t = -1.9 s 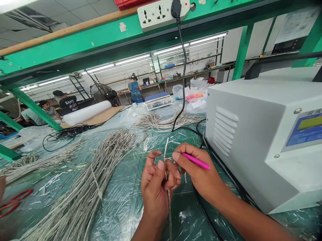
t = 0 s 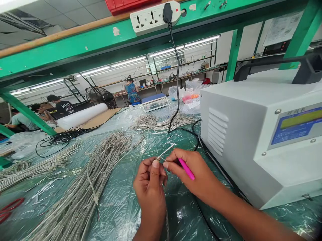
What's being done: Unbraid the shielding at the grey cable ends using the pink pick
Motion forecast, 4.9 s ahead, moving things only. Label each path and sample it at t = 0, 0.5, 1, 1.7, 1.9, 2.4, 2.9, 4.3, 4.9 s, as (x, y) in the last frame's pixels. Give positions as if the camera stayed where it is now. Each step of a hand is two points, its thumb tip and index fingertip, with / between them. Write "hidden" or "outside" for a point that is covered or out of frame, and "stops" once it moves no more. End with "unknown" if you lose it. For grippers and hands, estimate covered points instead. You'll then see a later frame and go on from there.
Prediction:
pink pick: (185, 167) (182, 166) (184, 168) (185, 166) (186, 163) (190, 159) (188, 165) (187, 163) (180, 168)
grey shielded cable: (166, 199) (164, 198) (161, 197) (159, 195) (158, 194) (159, 195) (150, 195) (163, 196) (154, 220)
left hand: (157, 161)/(158, 161) (153, 159)/(156, 161) (151, 159)/(155, 161) (148, 158)/(151, 159) (147, 157)/(150, 159) (148, 157)/(152, 159) (135, 156)/(138, 159) (157, 158)/(161, 162) (144, 172)/(150, 174)
right hand: (166, 163)/(170, 172) (163, 162)/(167, 176) (163, 165)/(166, 174) (170, 168)/(173, 175) (173, 164)/(175, 171) (172, 151)/(170, 145) (173, 157)/(174, 165) (165, 161)/(171, 170) (156, 176)/(165, 179)

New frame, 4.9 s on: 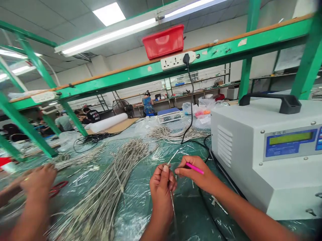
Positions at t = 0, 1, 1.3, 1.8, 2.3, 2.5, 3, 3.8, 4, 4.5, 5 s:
pink pick: (193, 167) (210, 227) outside (220, 222) (218, 235) (217, 222) (220, 223) (219, 226) (219, 222) outside (224, 240)
grey shielded cable: (172, 199) outside outside (192, 234) (194, 226) (190, 219) (192, 221) (195, 228) (196, 229) (184, 208) (184, 210)
left hand: (167, 164)/(169, 168) outside outside (189, 229)/outside (190, 217)/(183, 236) (190, 214)/(183, 234) (190, 212)/(186, 231) (196, 226)/outside (196, 227)/outside (183, 213)/(186, 220) (186, 214)/(189, 213)

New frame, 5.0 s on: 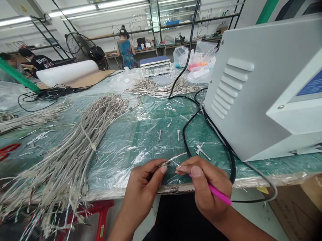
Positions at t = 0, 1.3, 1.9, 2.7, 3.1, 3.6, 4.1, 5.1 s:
pink pick: (211, 190) (208, 192) (209, 193) (207, 186) (198, 191) (200, 176) (204, 183) (193, 172)
grey shielded cable: (166, 163) (168, 163) (170, 163) (176, 171) (178, 175) (181, 184) (176, 185) (166, 185)
left hand: (168, 167)/(172, 165) (168, 168)/(171, 170) (170, 169)/(173, 174) (171, 176)/(179, 169) (172, 179)/(181, 173) (168, 186)/(181, 179) (171, 186)/(181, 178) (166, 186)/(170, 180)
right hand: (193, 170)/(180, 174) (188, 171)/(177, 174) (189, 172)/(178, 175) (188, 171)/(180, 167) (190, 176)/(191, 182) (184, 174)/(194, 183) (186, 183)/(187, 191) (170, 196)/(180, 202)

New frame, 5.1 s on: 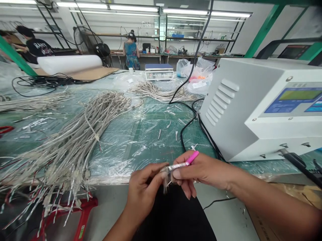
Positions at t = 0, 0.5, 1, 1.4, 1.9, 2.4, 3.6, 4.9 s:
pink pick: (190, 159) (195, 177) (194, 167) (197, 157) (219, 162) (201, 156) (179, 134) (183, 118)
grey shielded cable: (168, 169) (171, 164) (173, 169) (174, 174) (173, 171) (141, 176) hidden hidden
left hand: (166, 172)/(170, 167) (171, 165)/(173, 173) (172, 172)/(175, 171) (170, 175)/(176, 174) (170, 172)/(173, 172) unknown
right hand: (171, 175)/(178, 182) (181, 166)/(176, 160) (181, 165)/(183, 174) (182, 156)/(180, 161) (202, 151)/(196, 151) (189, 151)/(186, 147) (176, 132)/(170, 134) (180, 103)/(167, 118)

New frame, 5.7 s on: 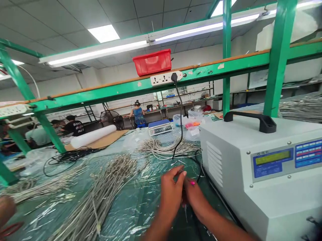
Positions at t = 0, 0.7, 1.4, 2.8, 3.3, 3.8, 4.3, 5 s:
pink pick: (191, 185) (197, 184) (198, 194) (201, 192) (197, 194) (196, 192) (198, 189) (196, 195)
grey shielded cable: (183, 194) (175, 196) (174, 196) (176, 194) (175, 195) (175, 195) (175, 192) (174, 196)
left hand: (184, 171)/(183, 165) (173, 173)/(172, 169) (177, 174)/(178, 171) (179, 176)/(179, 172) (177, 175)/(177, 170) (177, 175)/(178, 170) (177, 177)/(178, 172) (176, 175)/(175, 172)

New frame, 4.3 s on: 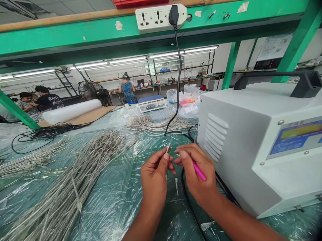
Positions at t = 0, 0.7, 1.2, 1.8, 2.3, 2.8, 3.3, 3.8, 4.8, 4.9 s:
pink pick: (197, 169) (194, 175) (194, 175) (203, 163) (195, 176) (195, 176) (195, 173) (194, 175) (197, 170) (202, 162)
grey shielded cable: (167, 171) (166, 176) (166, 175) (168, 175) (167, 177) (167, 176) (166, 175) (164, 172) (172, 153) (172, 153)
left hand: (170, 154)/(171, 149) (169, 153)/(168, 149) (169, 153)/(169, 149) (172, 154)/(173, 151) (169, 153)/(170, 149) (169, 153)/(171, 149) (169, 152)/(172, 151) (169, 152)/(171, 151) (174, 154)/(176, 153) (174, 154)/(175, 154)
right hand: (185, 152)/(178, 155) (177, 161)/(169, 162) (177, 159)/(170, 162) (188, 149)/(180, 151) (179, 161)/(171, 167) (178, 160)/(172, 169) (179, 158)/(174, 168) (177, 159)/(171, 170) (185, 152)/(177, 156) (189, 147)/(181, 149)

